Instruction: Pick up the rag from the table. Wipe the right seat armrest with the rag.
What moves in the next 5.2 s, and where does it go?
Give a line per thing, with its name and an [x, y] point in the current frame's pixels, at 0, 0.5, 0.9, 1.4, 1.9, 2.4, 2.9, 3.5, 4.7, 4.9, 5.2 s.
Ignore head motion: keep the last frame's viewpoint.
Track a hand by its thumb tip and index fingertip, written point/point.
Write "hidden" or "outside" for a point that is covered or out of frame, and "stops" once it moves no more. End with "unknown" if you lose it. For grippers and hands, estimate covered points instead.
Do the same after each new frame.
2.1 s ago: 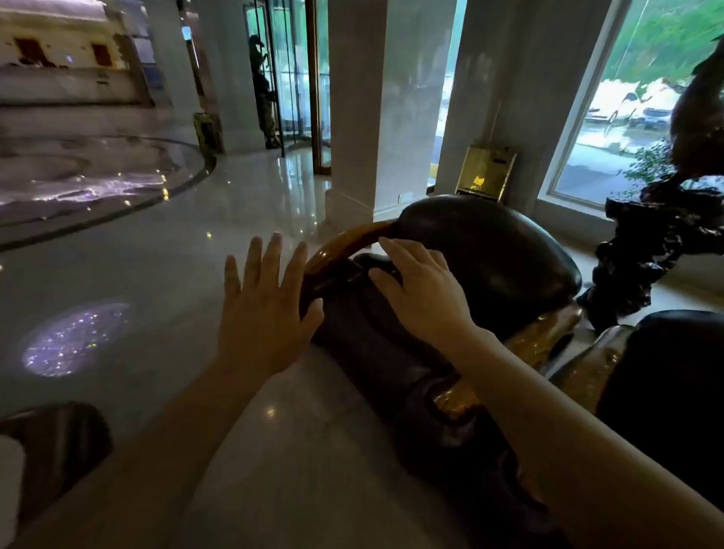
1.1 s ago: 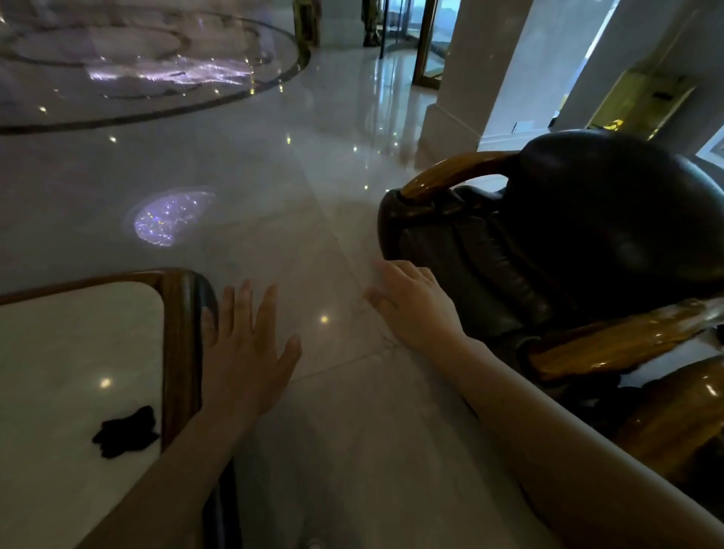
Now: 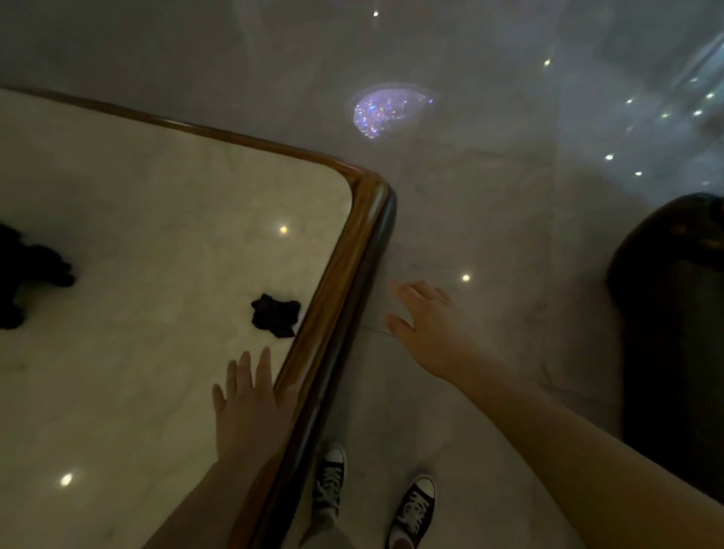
black cloth rag: [275, 316] [275, 316] [275, 316] [264, 317] [288, 301] [339, 292] [441, 327] outside outside outside outside
left hand: [289, 381]/[260, 347] [256, 349]/[237, 332] [259, 344]/[241, 329] [260, 343]/[242, 330] [262, 327]/[241, 305] [292, 306]/[276, 275] [396, 306]/[390, 255] [700, 440]/[708, 359] outside outside outside
right hand: [384, 312]/[390, 278] [287, 317]/[289, 293] [254, 324]/[250, 295] [266, 326]/[259, 314] [284, 306]/[280, 294] [328, 294]/[325, 275] [431, 324]/[437, 304] outside outside outside outside

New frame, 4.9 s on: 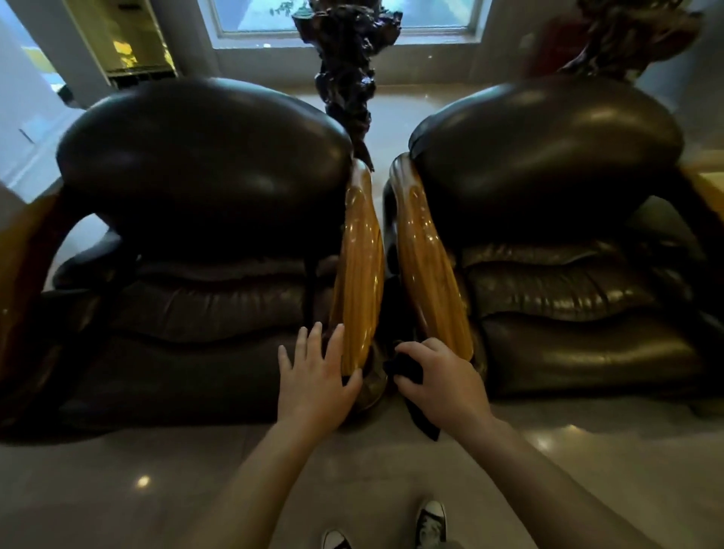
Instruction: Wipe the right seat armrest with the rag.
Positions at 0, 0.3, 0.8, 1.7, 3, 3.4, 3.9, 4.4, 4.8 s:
black cloth rag: [408, 374] [429, 326] [447, 282] [432, 257] [425, 233] [427, 234] [429, 225] [417, 217] [418, 214]
left hand: [360, 368]/[337, 323] [377, 324]/[356, 291] [375, 284]/[356, 263] [371, 273]/[355, 262] [361, 265]/[349, 257] stops
right hand: [395, 375]/[394, 343] [417, 326]/[417, 300] [439, 282]/[439, 262] [426, 267]/[436, 250] [419, 238]/[432, 225] [423, 240]/[436, 225] [422, 229]/[438, 218] [409, 223]/[425, 209] [412, 220]/[426, 208]

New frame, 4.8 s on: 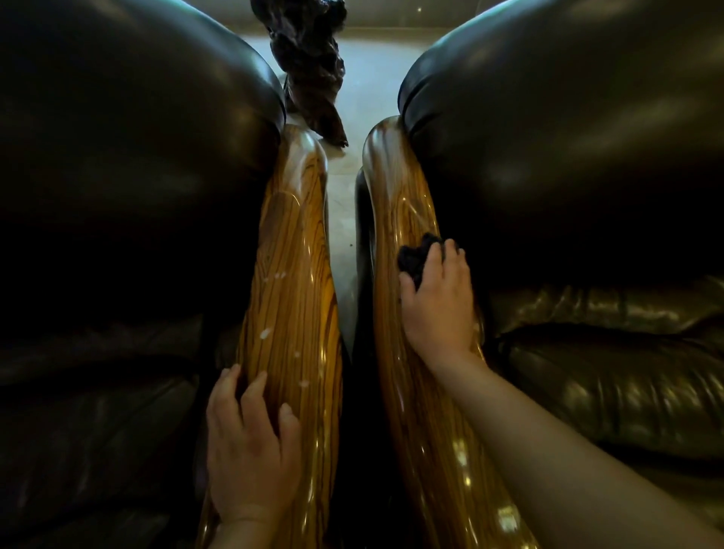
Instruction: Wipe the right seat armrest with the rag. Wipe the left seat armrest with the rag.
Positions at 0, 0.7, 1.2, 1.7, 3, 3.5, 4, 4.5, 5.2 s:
black cloth rag: [419, 260] [401, 271] [388, 276] [419, 245] [410, 348] [426, 321] [413, 397] [314, 372] [306, 369]
left hand: [284, 408]/[265, 381] [289, 409]/[265, 381] [285, 409]/[265, 381] [283, 407]/[265, 380] [281, 406]/[261, 379] [281, 405]/[262, 379] [282, 450]/[254, 395] [273, 454]/[263, 408] [274, 455]/[266, 408]
right hand: [404, 277]/[436, 245] [394, 294]/[399, 254] [383, 300]/[377, 265] [420, 204]/[415, 192] [400, 376]/[398, 326] [408, 331]/[430, 293] [411, 399]/[403, 361] [302, 364]/[330, 329] [299, 381]/[296, 338]

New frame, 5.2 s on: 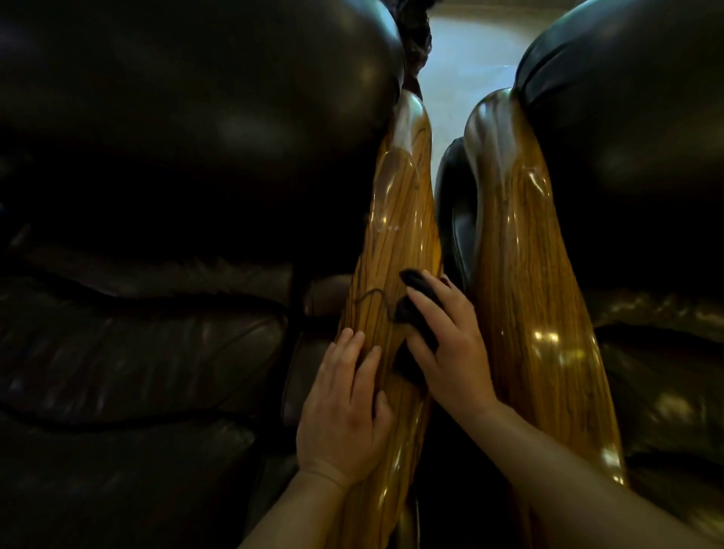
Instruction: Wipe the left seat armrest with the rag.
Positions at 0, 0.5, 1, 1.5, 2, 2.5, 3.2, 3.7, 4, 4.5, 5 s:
black cloth rag: [416, 317] [403, 305] [398, 265] [415, 239] [390, 239] [412, 203] [384, 173] [395, 157] [410, 238] [377, 234] [373, 342]
left hand: [378, 390]/[372, 347] [376, 391]/[371, 349] [379, 395]/[374, 353] [393, 316]/[378, 280] [390, 318]/[379, 282] [389, 318]/[378, 280] [390, 319]/[378, 280] [391, 318]/[380, 280] [390, 319]/[379, 283] [391, 318]/[376, 284] [377, 442]/[360, 379]
right hand: [408, 327]/[411, 286] [391, 325]/[377, 300] [390, 270]/[400, 233] [410, 233]/[424, 199] [390, 248]/[379, 217] [409, 188]/[401, 168] [372, 193]/[380, 160] [382, 159]/[411, 127] [394, 253]/[427, 208] [370, 256]/[366, 218] [375, 373]/[373, 323]

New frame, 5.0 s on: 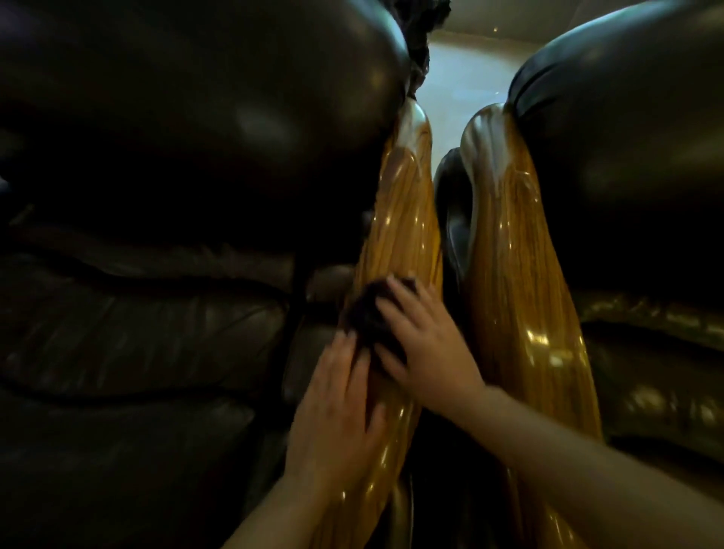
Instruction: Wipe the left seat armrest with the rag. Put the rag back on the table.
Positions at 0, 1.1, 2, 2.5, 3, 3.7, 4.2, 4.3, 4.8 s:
black cloth rag: [377, 314] [407, 293] [345, 352] [300, 504] outside hidden hidden hidden hidden
left hand: [378, 405]/[363, 348] [367, 459]/[347, 395] [357, 472]/[338, 408] outside/[203, 541] outside unknown
right hand: [378, 341]/[377, 297] [394, 308]/[428, 269] [347, 375]/[354, 327] [307, 537]/[302, 493] outside unknown

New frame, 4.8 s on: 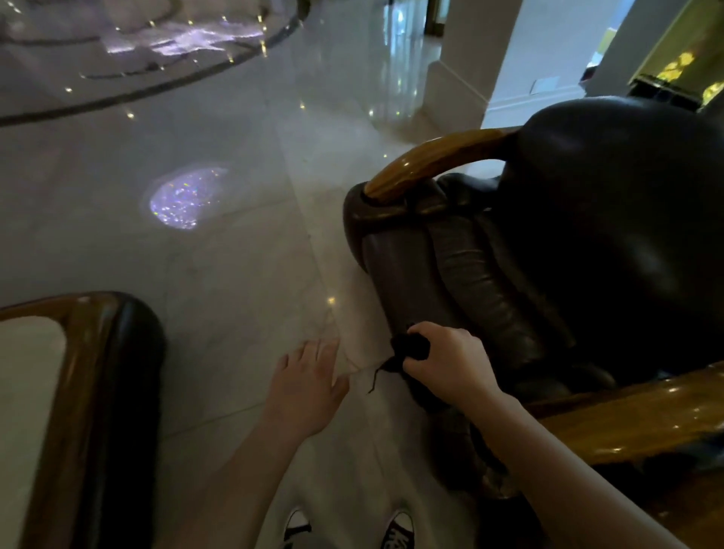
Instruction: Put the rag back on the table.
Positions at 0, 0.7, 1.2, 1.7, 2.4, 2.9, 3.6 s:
black cloth rag: [411, 355] [196, 397] [73, 431] [31, 410] outside outside outside
left hand: [347, 370]/[334, 335] [146, 424]/[136, 387] [28, 472]/[15, 438] outside outside outside outside
right hand: [401, 356]/[404, 327] [180, 396]/[194, 370] [55, 431]/[72, 410] [21, 409]/[28, 402] outside outside outside

